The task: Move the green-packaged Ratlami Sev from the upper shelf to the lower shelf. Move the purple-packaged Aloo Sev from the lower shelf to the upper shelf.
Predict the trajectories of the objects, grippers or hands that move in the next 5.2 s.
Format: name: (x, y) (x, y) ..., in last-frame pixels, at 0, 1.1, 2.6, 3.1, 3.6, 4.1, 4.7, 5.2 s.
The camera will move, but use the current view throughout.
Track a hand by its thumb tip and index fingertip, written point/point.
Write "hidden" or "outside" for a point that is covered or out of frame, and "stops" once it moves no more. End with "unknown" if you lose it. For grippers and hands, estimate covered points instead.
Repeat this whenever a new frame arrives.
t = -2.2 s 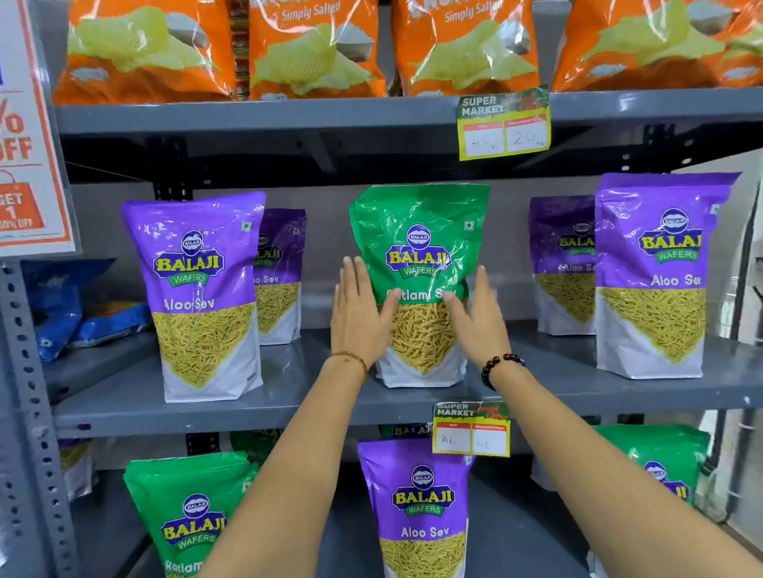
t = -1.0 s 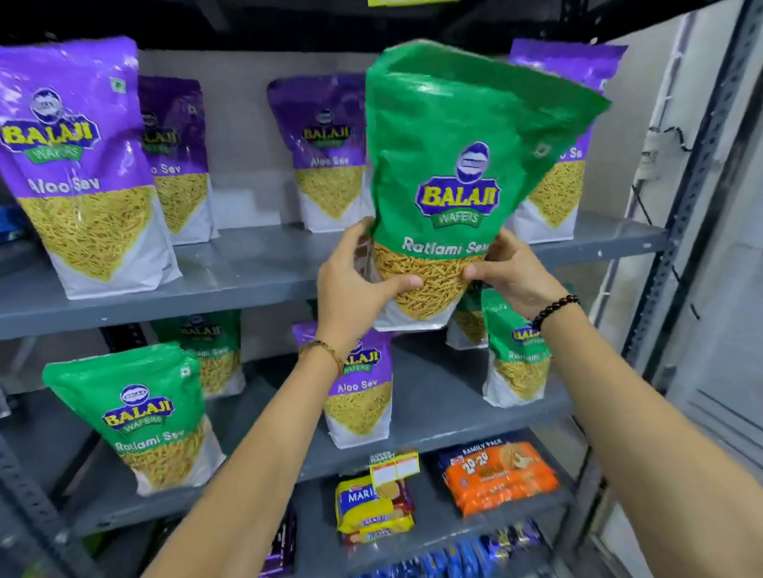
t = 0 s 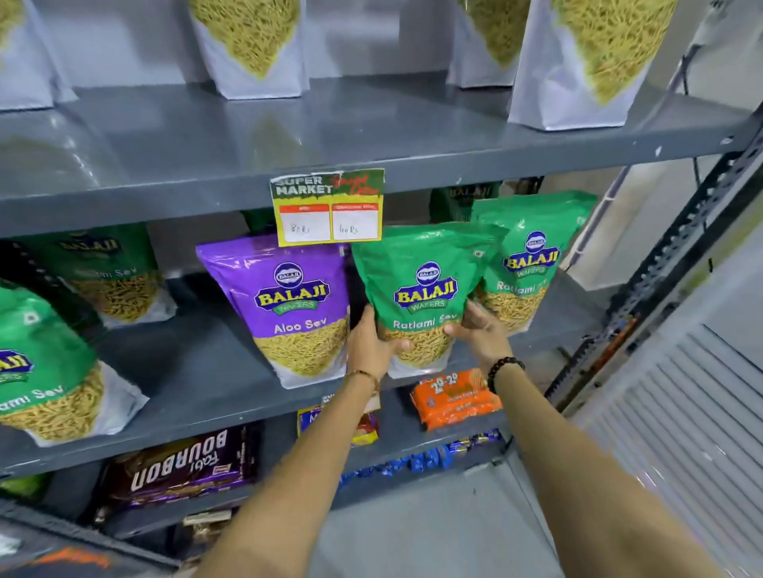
green Ratlami Sev pouch: (423, 298) (399, 320) stops
purple Aloo Sev pouch: (290, 312) (293, 311) (44, 174) outside outside outside outside outside
left hand: (412, 345)/(386, 313) (295, 377)/(273, 364) (62, 306)/outside (132, 54)/(88, 13) (175, 62)/(190, 66) (227, 136)/(208, 98) stops
right hand: (445, 331)/(451, 301) (325, 355)/(356, 323) (185, 277)/(183, 215) (262, 29)/outside (286, 27)/(302, 94) (277, 128)/(295, 72) (282, 139)/(297, 81) (296, 148)/(311, 91)

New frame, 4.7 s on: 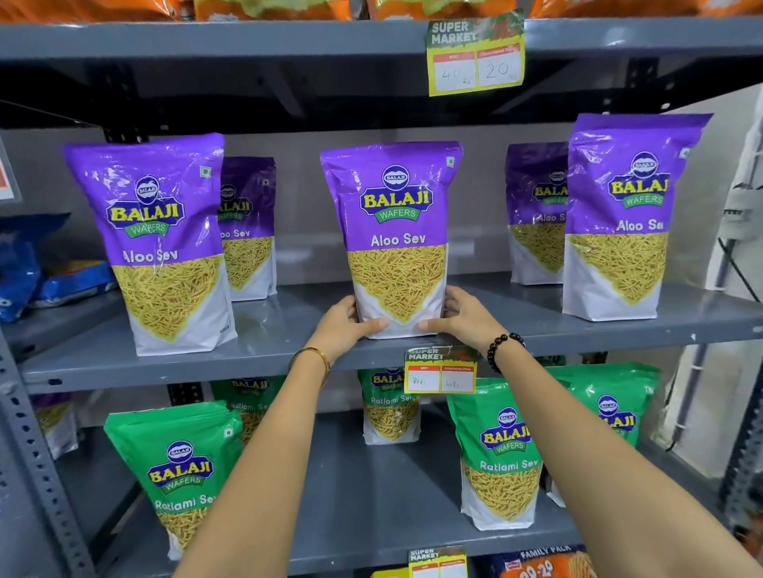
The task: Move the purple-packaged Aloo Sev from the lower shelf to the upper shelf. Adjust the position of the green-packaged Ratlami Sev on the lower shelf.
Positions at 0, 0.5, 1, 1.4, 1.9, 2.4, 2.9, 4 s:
green Ratlami Sev pouch: (498, 455) (498, 455) (498, 455) (498, 455) (498, 455) (498, 455) (498, 455) (425, 444)
left hand: (388, 322)/(377, 301) (388, 323)/(375, 303) (386, 323)/(374, 304) (387, 323)/(374, 304) (387, 324)/(375, 305) (381, 318)/(348, 286) (428, 463)/(394, 424) (418, 509)/(400, 485)
right hand: (416, 327)/(424, 294) (422, 331)/(430, 298) (422, 333)/(430, 299) (421, 332)/(430, 298) (421, 331)/(428, 299) (441, 304)/(463, 285) (491, 422)/(504, 400) (448, 500)/(460, 474)

